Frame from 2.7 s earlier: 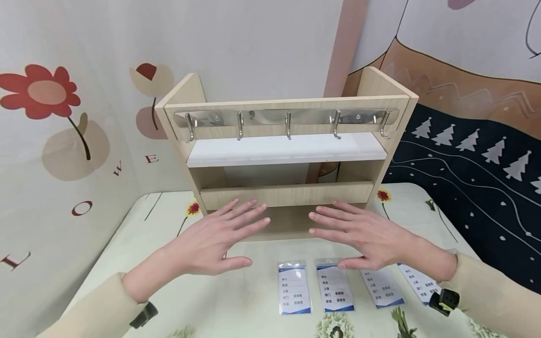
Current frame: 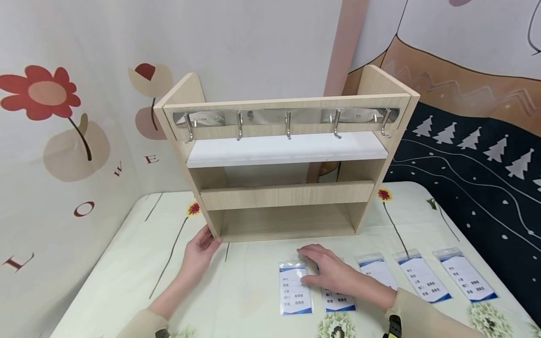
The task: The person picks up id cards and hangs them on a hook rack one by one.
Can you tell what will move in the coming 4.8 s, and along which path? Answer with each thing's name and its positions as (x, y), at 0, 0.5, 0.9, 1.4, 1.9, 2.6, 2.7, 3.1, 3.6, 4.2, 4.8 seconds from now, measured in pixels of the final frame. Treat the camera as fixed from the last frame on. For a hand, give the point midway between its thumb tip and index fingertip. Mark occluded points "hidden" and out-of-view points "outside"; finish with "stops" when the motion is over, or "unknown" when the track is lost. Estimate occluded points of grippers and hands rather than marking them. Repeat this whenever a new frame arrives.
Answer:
blue and white ID card in clear sleeve: (295, 289) (295, 289) (295, 289) (295, 289) (295, 289) (295, 289) (296, 289) (295, 288) (294, 284) (288, 271) (286, 261)
right hand: (291, 266) (290, 267) (291, 267) (290, 270) (290, 270) (290, 273) (290, 272) (289, 268) (286, 259) (283, 251) (283, 245)

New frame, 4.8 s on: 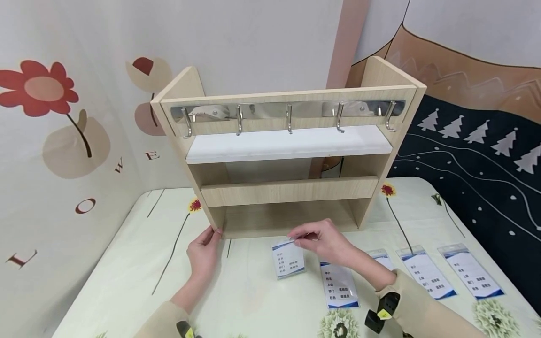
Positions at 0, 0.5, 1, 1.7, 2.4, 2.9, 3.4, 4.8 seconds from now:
blue and white ID card in clear sleeve: (288, 258) (285, 247) (278, 237) (270, 217) (270, 196) (265, 189) (249, 182) (226, 168)
right hand: (285, 241) (282, 232) (278, 222) (272, 204) (273, 185) (269, 175) (252, 167) (226, 151)

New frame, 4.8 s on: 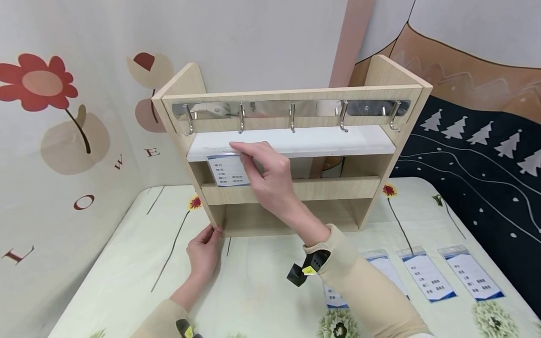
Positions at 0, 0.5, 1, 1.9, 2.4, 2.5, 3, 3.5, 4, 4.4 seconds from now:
blue and white ID card in clear sleeve: (227, 167) (218, 166) (208, 163) (191, 157) (191, 159) (191, 159) (192, 164) (197, 160) stops
right hand: (227, 149) (217, 147) (206, 144) (189, 139) (189, 137) (188, 136) (188, 134) (193, 134) (203, 138) (226, 158)

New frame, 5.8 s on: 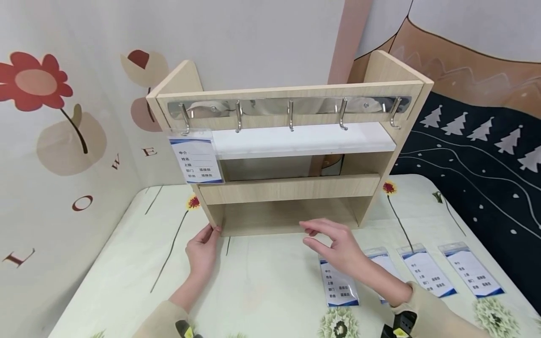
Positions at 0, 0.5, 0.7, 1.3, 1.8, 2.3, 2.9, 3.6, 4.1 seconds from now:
right hand: (295, 233) (315, 238) (322, 241) (327, 254) (330, 259) (330, 260) (330, 263) (332, 265) (328, 261)

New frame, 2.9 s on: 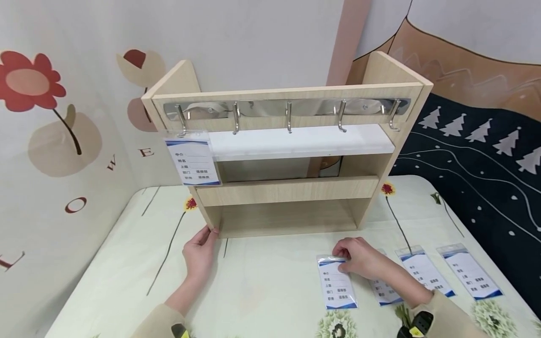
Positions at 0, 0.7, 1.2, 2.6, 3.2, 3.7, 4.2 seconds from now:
blue and white ID card in clear sleeve: (336, 283) (337, 283) (336, 283) (318, 274) (306, 264) (288, 252) (271, 238)
right hand: (329, 265) (330, 266) (327, 262) (310, 248) (298, 240) (283, 229) (268, 217)

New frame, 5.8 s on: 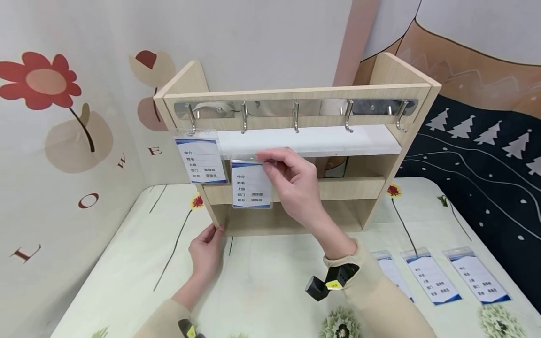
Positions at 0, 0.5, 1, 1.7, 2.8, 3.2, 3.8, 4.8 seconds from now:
blue and white ID card in clear sleeve: (252, 182) (246, 168) (243, 161) (244, 160) (245, 157) stops
right hand: (253, 161) (246, 146) (243, 137) (244, 132) (259, 142) (274, 156) (294, 188) (340, 227)

